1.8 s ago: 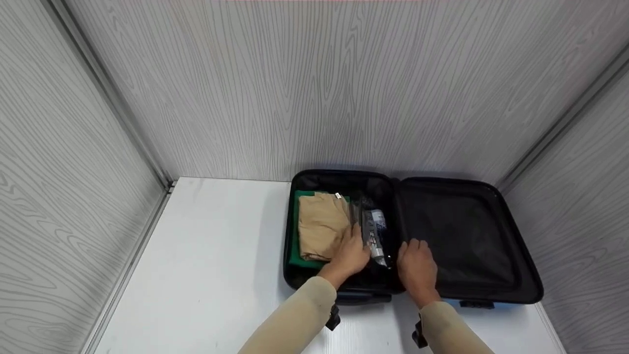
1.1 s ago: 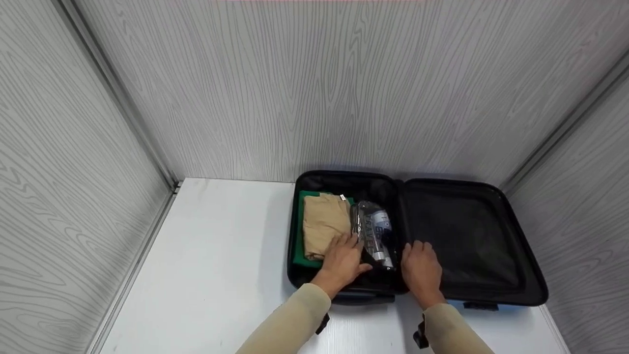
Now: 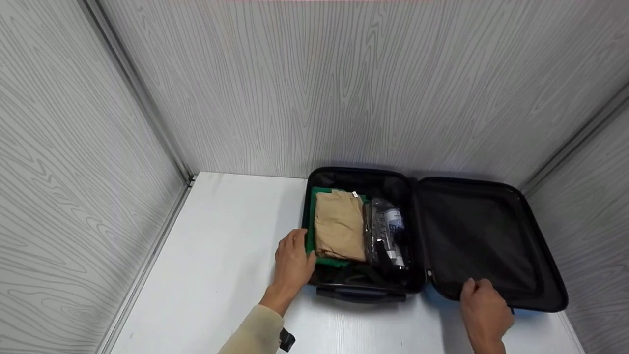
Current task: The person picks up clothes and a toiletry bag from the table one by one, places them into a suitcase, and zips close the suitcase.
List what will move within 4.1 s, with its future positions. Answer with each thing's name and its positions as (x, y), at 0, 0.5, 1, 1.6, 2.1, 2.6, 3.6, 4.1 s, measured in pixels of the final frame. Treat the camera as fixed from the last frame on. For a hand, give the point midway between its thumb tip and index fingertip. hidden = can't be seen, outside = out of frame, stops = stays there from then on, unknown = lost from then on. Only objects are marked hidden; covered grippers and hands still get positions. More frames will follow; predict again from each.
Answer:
blue hard-shell suitcase: (423, 238) (423, 238) (423, 237) (422, 237) (423, 238) (426, 236) (431, 230) (434, 222)
left hand: (308, 235) (298, 244) (298, 245) (294, 243) (295, 243) (296, 245) stops
right hand: (471, 285) (480, 299) (490, 295) (489, 292) (491, 293) (494, 281) (510, 277) (509, 263)

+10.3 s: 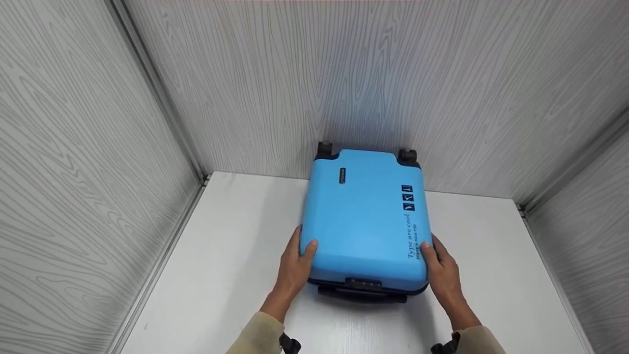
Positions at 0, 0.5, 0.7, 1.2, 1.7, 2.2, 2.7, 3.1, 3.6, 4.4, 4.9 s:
left hand: (305, 226) (342, 252) stops
right hand: (425, 232) (427, 260) (425, 265) (430, 271) (429, 269) (431, 274) (429, 283) (422, 290) (416, 293) (404, 300) (397, 296)

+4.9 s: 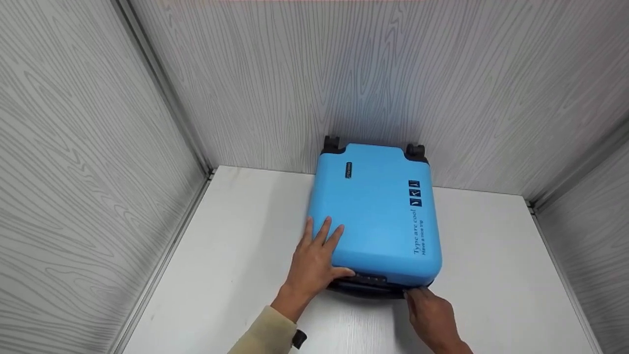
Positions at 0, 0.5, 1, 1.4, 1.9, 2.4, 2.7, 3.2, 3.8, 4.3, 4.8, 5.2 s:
left hand: (344, 245) (344, 244) (339, 242) (339, 242) (339, 242) (339, 242) (339, 243) (339, 242) (337, 241) (338, 242) (336, 235) (332, 228)
right hand: (403, 292) (395, 293) (387, 292) (377, 291) (366, 288) (358, 290) (355, 290) (346, 289) (333, 285) (327, 283) (333, 289) (348, 285)

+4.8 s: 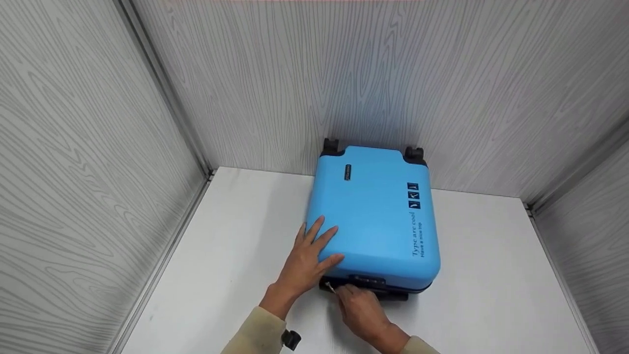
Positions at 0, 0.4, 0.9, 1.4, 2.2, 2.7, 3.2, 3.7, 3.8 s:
blue hard-shell suitcase: (371, 217) (372, 217) (372, 218) (373, 219) (378, 223) (378, 223) (378, 230) (379, 230) hidden
left hand: (335, 237) (331, 230) (329, 217) (332, 224) (333, 213) (334, 209) (338, 228) (326, 194) unknown
right hand: (332, 290) (346, 287) (411, 234) (419, 232) (430, 242) (432, 244) (439, 240) (432, 246) unknown

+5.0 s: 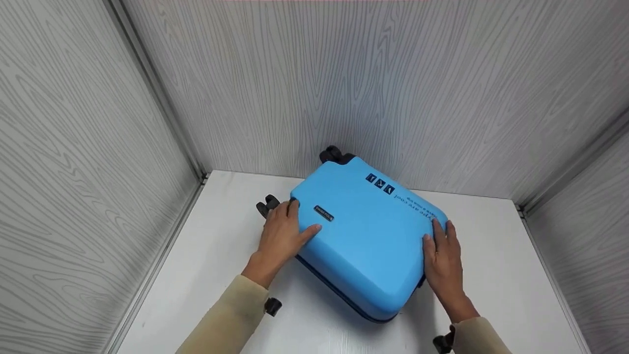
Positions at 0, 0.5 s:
left hand: (303, 207) (305, 195)
right hand: (425, 224) (388, 264)

